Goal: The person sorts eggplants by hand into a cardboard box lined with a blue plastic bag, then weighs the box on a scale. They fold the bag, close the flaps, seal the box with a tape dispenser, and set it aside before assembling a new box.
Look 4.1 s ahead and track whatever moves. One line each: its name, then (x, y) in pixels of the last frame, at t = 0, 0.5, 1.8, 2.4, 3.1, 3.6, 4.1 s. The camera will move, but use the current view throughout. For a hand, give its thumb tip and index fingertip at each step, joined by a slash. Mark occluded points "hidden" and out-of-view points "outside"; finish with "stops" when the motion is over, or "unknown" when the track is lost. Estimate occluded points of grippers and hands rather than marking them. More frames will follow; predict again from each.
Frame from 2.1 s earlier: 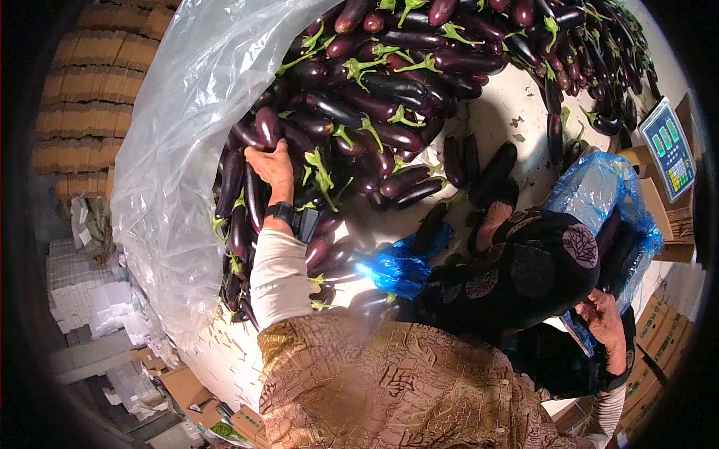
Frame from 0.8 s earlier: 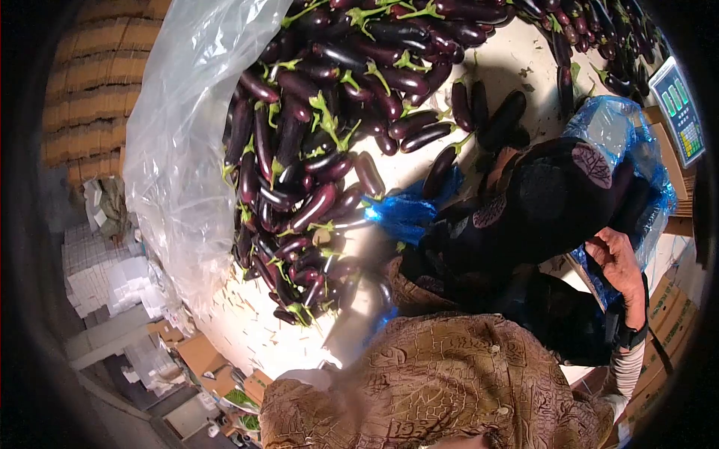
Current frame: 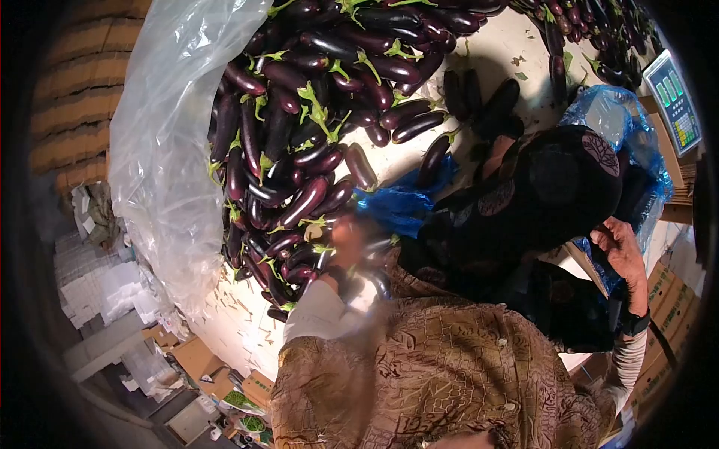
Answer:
large long-stemmed eggplant: (304, 202) (304, 202) (402, 106) (566, 58) (606, 87) (629, 198) (622, 195)
dark glossy eggplant: hidden hidden (639, 196) (639, 196) (647, 200) (661, 250) (671, 254)
left hand: (357, 228)/(350, 213) (350, 199)/(344, 180) (397, 72)/(421, 86) outside/(593, 55) (635, 51)/(619, 87) (645, 193)/(634, 194) (602, 213)/(625, 207)
right hand: (596, 235)/(594, 230) (597, 238)/(596, 224) (626, 236)/(626, 227) (591, 217)/(598, 198) (642, 220)/(645, 207) (668, 301)/(675, 279) (680, 296)/(682, 290)

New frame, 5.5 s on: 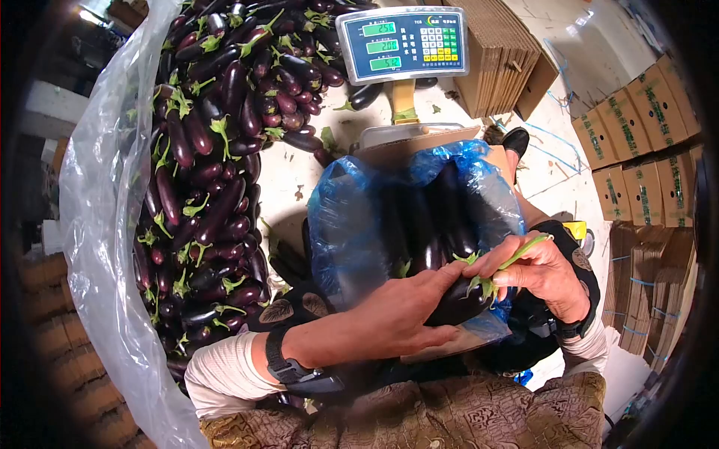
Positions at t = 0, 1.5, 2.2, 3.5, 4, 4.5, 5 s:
large long-stemmed eggplant: (420, 230) (420, 230) (420, 230) (429, 226) (425, 228) (424, 222) (414, 216)
reddish purple eggplant: (281, 274) (281, 274) (282, 269) (403, 303) (334, 333) (260, 292) (231, 318)
left hand: (451, 329)/(460, 259) (302, 362)/(288, 356) (291, 268)/(276, 269) (415, 310)/(400, 252) (342, 311)/(342, 277) (253, 286)/(256, 258) (236, 314)/(228, 294)
right hand: (498, 279)/(487, 274) (442, 291)/(441, 286) (440, 299)/(442, 293) (442, 333)/(432, 284) (440, 332)/(414, 305) (441, 301)/(427, 295) (443, 284)/(429, 283)

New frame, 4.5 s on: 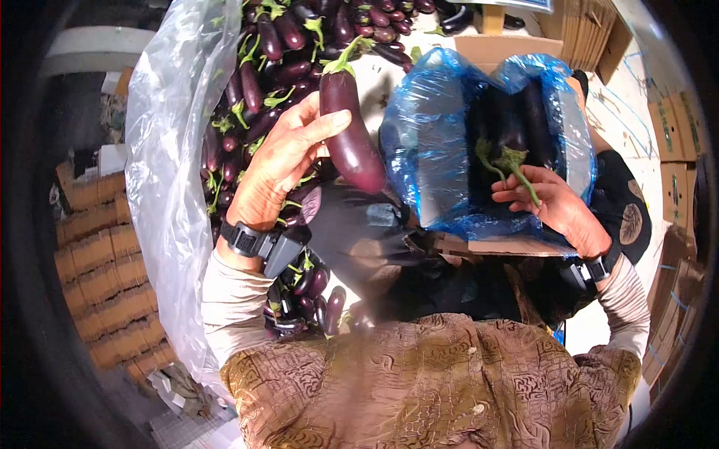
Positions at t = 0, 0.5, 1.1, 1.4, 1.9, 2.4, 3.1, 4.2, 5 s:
reddish purple eggplant: (348, 130) (300, 190) hidden hidden hidden hidden hidden hidden hidden
slender dark purple eggplant: (354, 219) (354, 219) (354, 219) (354, 219) (358, 225) (302, 205) (300, 191) hidden hidden
left hand: (346, 116)/(350, 103) (305, 186)/(300, 170) (366, 271)/(351, 258) (369, 244)/(355, 230) (365, 227)/(351, 219) (280, 195)/(292, 195) (305, 184)/(293, 183) (497, 217)/(505, 198) (534, 199)/(543, 191)
right hand: (521, 191)/(507, 186) (523, 180)/(509, 179) (519, 182)/(510, 184) (519, 184)/(511, 185) (520, 189)/(509, 189) (518, 187)/(507, 188) (520, 188)/(505, 186) (540, 170)/(520, 174) (533, 174)/(520, 180)

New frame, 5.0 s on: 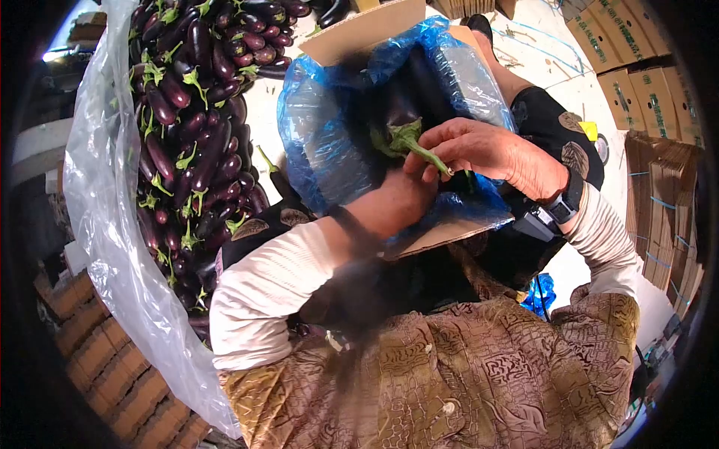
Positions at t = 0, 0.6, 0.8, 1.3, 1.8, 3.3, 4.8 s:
blue plastic liner bag: (393, 129) (393, 129) (393, 129) (393, 129) (393, 129) (373, 119) (395, 143)
large long-stemmed eggplant: (401, 103) (396, 103) (400, 103) (399, 128) (402, 124) (422, 137) (422, 137)
left hand: (448, 173)/(457, 161) (433, 202)/(447, 172) (422, 194)/(435, 166) (400, 231)/(401, 225) (397, 181)/(398, 174) (402, 224)/(431, 192) (403, 184)/(405, 175)
right hand: (425, 155)/(415, 165) (428, 163)/(410, 171) (430, 165)/(413, 172) (438, 178)/(434, 178) (430, 190)/(436, 187) (481, 77)/(483, 82) (459, 137)/(446, 128)

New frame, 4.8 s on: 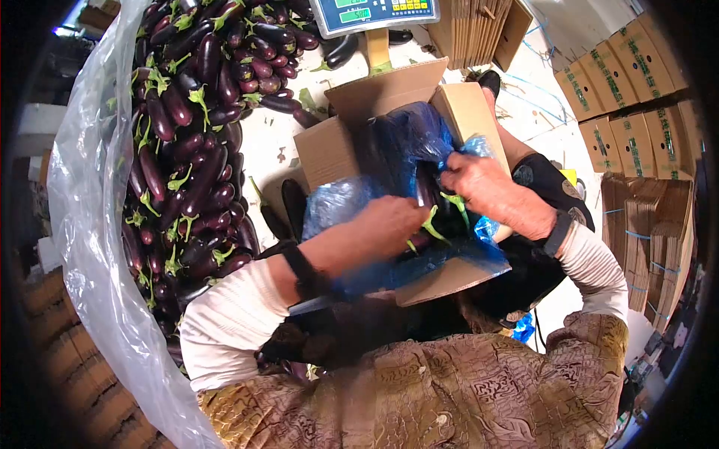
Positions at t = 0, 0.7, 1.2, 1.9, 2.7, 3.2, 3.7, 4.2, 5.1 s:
blue plastic liner bag: (402, 193) (414, 203) (426, 204) (414, 202) (413, 204) (415, 204) (427, 207) (421, 199) (414, 199)
left hand: (411, 233)/(413, 225) (381, 302)/(399, 271) (390, 277)/(398, 271) (432, 237)/(438, 234) (441, 238)/(443, 228) (432, 230)/(435, 225) (411, 209)/(411, 205) (403, 199)/(401, 196) (408, 193)/(402, 189)
right hand: (462, 192)/(452, 183) (490, 255)/(508, 264) (524, 230)/(529, 227) (477, 248)/(476, 244) (481, 249)/(477, 248) (479, 203)/(475, 196) (488, 188)/(503, 146) (475, 255)/(480, 239) (487, 246)/(469, 229)

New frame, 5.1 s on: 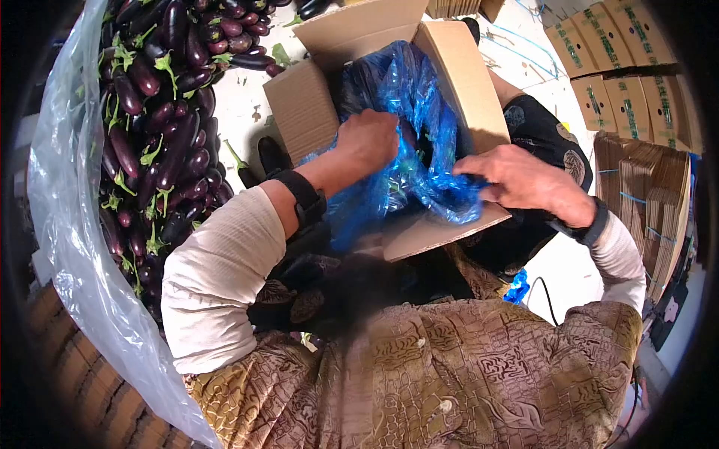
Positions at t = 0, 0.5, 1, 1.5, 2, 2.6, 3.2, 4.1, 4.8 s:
open cardboard box: (395, 132) (395, 132) (395, 132) (395, 132) (395, 132) (395, 132) (405, 125) (404, 54) (393, 59)
blue plastic liner bag: (399, 144) (378, 147) (386, 138) (401, 131) (420, 134) (411, 135) (401, 110) stops
left hand: (392, 137)/(384, 134) (326, 122)/(310, 97) (393, 190)/(389, 185) (427, 90)/(432, 84) (416, 118)/(427, 84) (431, 81)/(428, 60) (353, 15)/(346, 9) (372, 13)/outside outside
right hand: (483, 192)/(462, 174) (407, 140)/(394, 126) (399, 134)/(397, 127) (435, 176)/(412, 155) (511, 153)/(510, 144) (461, 182)/(453, 136) (488, 225)/(476, 209) (476, 187)/(466, 138) (453, 172)/(446, 154)

